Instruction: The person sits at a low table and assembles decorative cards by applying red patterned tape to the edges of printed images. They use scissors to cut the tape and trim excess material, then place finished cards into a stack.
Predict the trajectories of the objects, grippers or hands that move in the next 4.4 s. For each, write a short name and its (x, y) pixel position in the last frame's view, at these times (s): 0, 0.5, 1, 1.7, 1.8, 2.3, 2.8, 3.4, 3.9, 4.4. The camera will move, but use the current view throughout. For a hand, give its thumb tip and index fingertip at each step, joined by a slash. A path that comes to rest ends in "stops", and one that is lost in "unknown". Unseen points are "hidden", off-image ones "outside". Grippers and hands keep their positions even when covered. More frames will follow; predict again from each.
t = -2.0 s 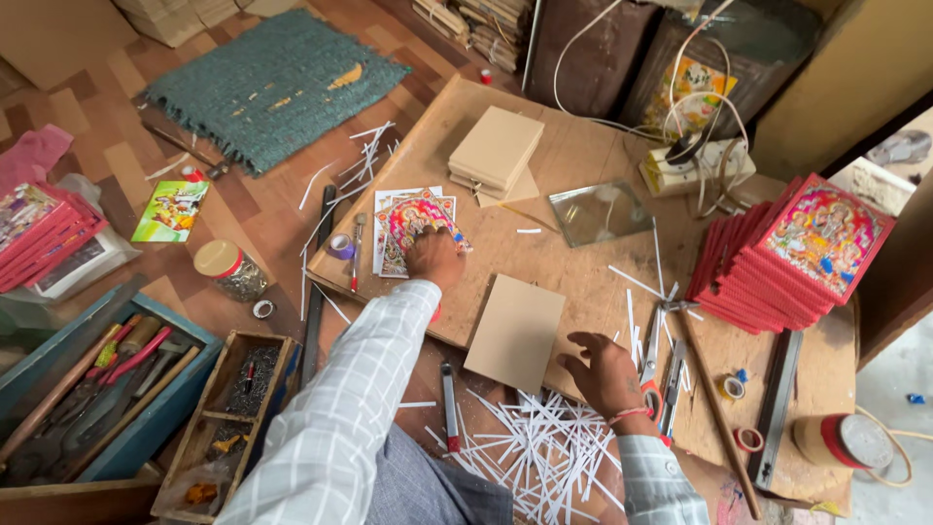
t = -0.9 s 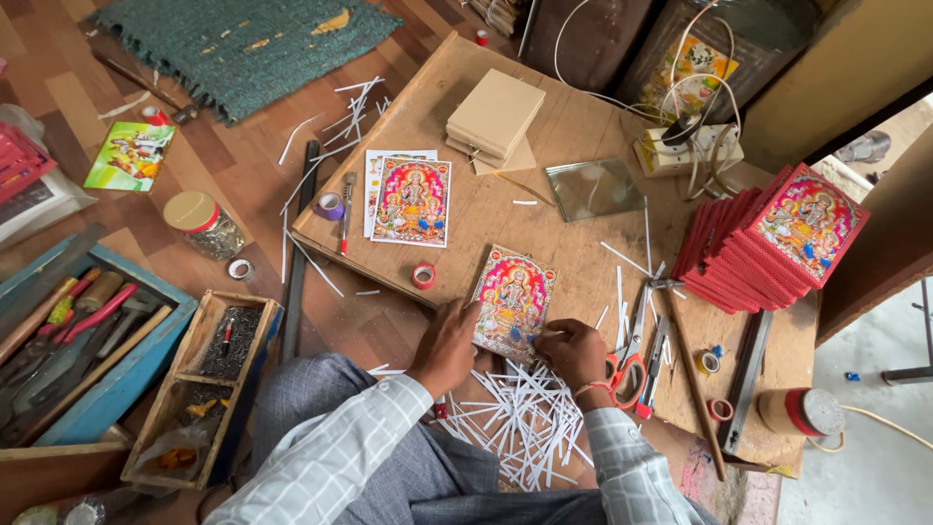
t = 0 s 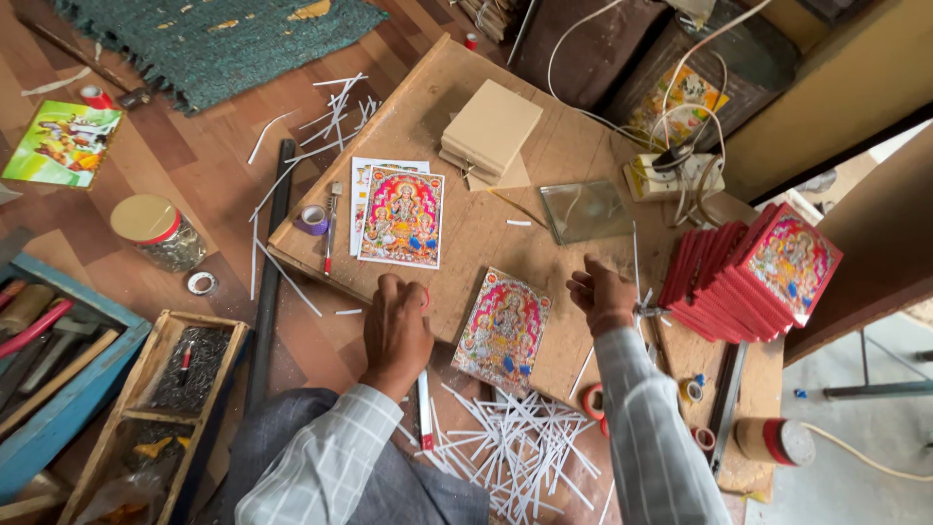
colorful deity print: (501, 330) (501, 330) (501, 330) (501, 330) (501, 330) (504, 334) (508, 335) (506, 338) (506, 342) (502, 349)
clear glass pane: (585, 210) (589, 208) (588, 217) (634, 248) (635, 246) (505, 339) (508, 338) (507, 341) (508, 344) (505, 353)
left hand: (421, 314)/(420, 300) (409, 287)/(405, 271) (429, 284)/(416, 256) (451, 295)/(440, 280) (454, 297)/(444, 281) (465, 382)/(460, 303) (464, 374)/(478, 339) (473, 341)/(471, 327) (495, 316)/(491, 307) (454, 366)/(449, 342)
right hand: (589, 258)/(586, 264) (580, 233)/(591, 236) (601, 227)/(594, 228) (653, 260)/(653, 258) (665, 258)/(667, 259) (563, 385)/(560, 379) (522, 401)/(546, 372) (506, 407)/(522, 375) (499, 417)/(503, 386) (530, 424)/(549, 391)

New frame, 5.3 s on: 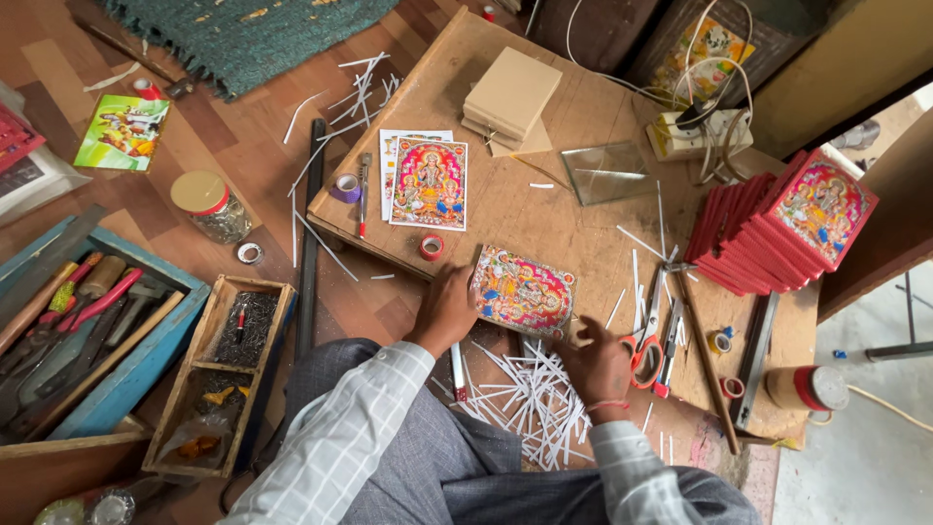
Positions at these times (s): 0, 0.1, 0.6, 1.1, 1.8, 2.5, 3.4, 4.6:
red patterned tape roll: (432, 246) (432, 246) (432, 246) (432, 246) (432, 246) (432, 246) (432, 246) (504, 323)
left hand: (475, 290)/(473, 276) (476, 276)/(479, 255) (479, 271)/(482, 250) (493, 277)/(484, 240) (500, 280)/(497, 239) (498, 280)/(490, 233) (483, 320)/(476, 317) (504, 343)/(509, 333)
right hand: (550, 342)/(581, 321) (554, 328)/(589, 309) (549, 323)/(574, 297) (549, 346)/(587, 276) (558, 344)/(567, 269) (556, 347)/(565, 276) (579, 337)/(576, 319) (568, 358)/(559, 343)

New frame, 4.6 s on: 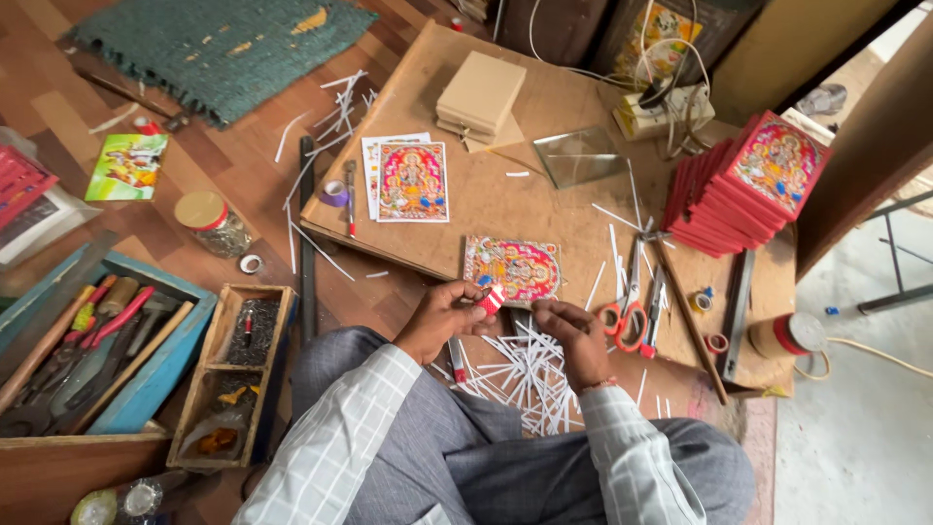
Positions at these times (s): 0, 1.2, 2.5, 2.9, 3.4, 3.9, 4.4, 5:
left hand: (484, 309)/(488, 300) (469, 324)/(443, 324) (462, 306)/(452, 303) (465, 310)/(455, 305) (471, 302)/(462, 303) (471, 300)/(463, 303) (471, 303)/(465, 306) (475, 299)/(468, 290)
right hand: (545, 318)/(538, 308) (560, 319)/(562, 324) (561, 310)/(560, 320) (564, 310)/(563, 319) (572, 310)/(571, 320) (571, 310)/(571, 319) (569, 310)/(577, 319) (562, 305)/(574, 298)

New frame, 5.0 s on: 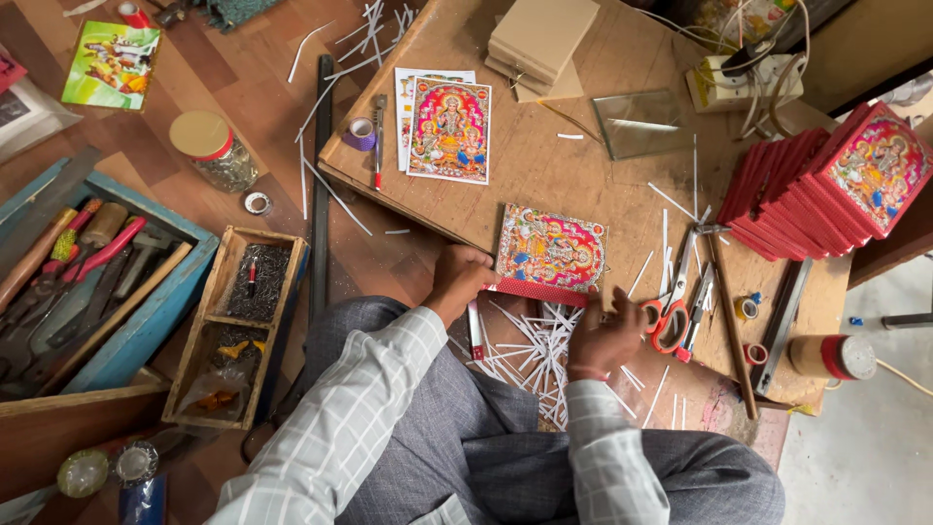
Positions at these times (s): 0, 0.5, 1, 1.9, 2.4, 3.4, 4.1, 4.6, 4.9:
colorful deity print: (550, 251) (547, 251) (550, 252) (555, 252) (558, 250) (569, 261) (590, 236) (598, 257) (601, 259)
clear glass pane: (550, 251) (547, 251) (550, 252) (555, 252) (558, 250) (569, 261) (590, 236) (598, 257) (601, 259)
left hand: (501, 275)/(493, 264) (500, 274)/(493, 265) (496, 274)/(488, 251) (540, 290)/(527, 262) (547, 289)/(534, 252) (540, 253)/(540, 222) (574, 235)/(561, 209) (569, 209)/(567, 212) (567, 206)/(561, 215)
right hand: (595, 295)/(609, 289) (535, 314)/(529, 279) (581, 324)/(580, 291) (577, 294)/(591, 269) (562, 296)/(590, 269) (534, 289)/(532, 299) (629, 264)/(628, 252) (648, 267)/(649, 269) (650, 257)/(650, 265)

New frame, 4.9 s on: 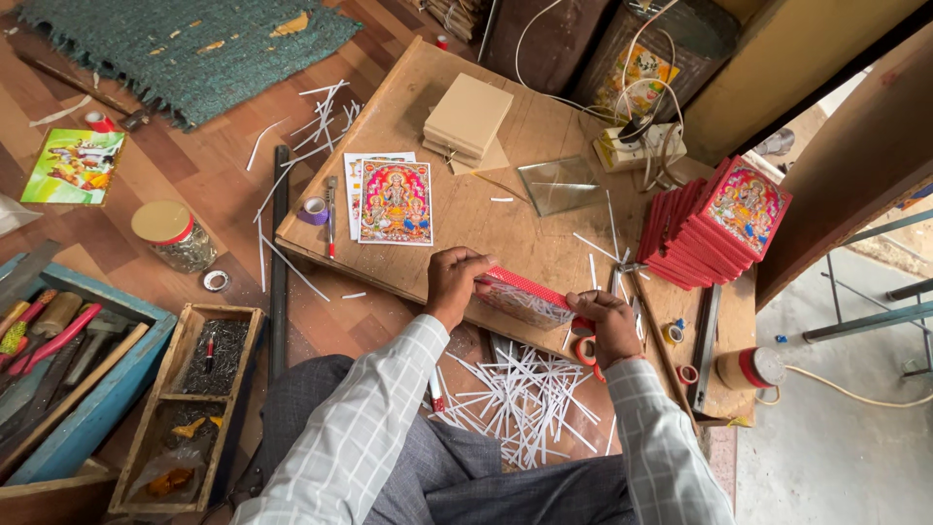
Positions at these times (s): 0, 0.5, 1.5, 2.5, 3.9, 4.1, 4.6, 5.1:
colorful deity print: (523, 300) (500, 288) (504, 289) (513, 297) (546, 310) (544, 319) (532, 332) (537, 320)
clear glass pane: (523, 300) (500, 288) (504, 289) (513, 297) (546, 310) (544, 319) (532, 332) (537, 320)
left hand: (490, 258)/(488, 266) (493, 257)/(487, 269) (487, 283)/(481, 270) (577, 325)/(581, 316) (504, 285)/(504, 277) (510, 280)/(500, 251) (512, 348)/(514, 351) (539, 387)/(534, 381)
right hand: (570, 295)/(572, 302) (528, 292)/(529, 279) (526, 300)/(528, 288) (594, 322)/(582, 317) (576, 320)/(576, 315) (576, 330)/(574, 324) (542, 352)/(535, 354) (550, 348)/(543, 348)

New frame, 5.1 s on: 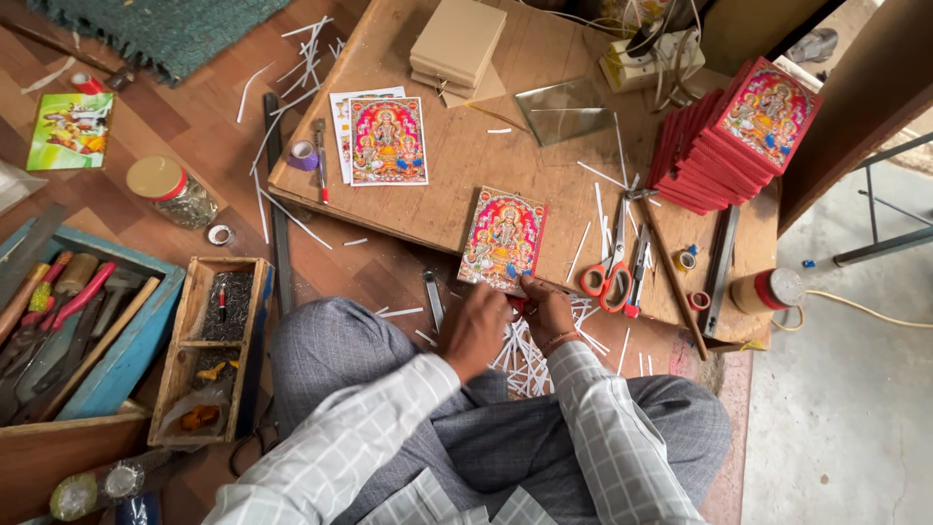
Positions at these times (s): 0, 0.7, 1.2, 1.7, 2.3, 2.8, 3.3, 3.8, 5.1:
left hand: (506, 311)/(500, 304) (460, 296)/(447, 299) (464, 285)/(456, 272) (469, 283)/(461, 279) (469, 279)/(460, 281) (470, 277)/(461, 280) (470, 277)/(462, 278) (469, 275)/(461, 276) (477, 278)/(472, 281)
right hand: (525, 273)/(518, 273) (529, 277)/(526, 278) (546, 280)/(540, 280) (531, 302)/(536, 294) (532, 299)/(537, 295) (533, 299)/(537, 294) (533, 299)/(536, 293) (534, 298)/(537, 292) (535, 281)/(542, 281)

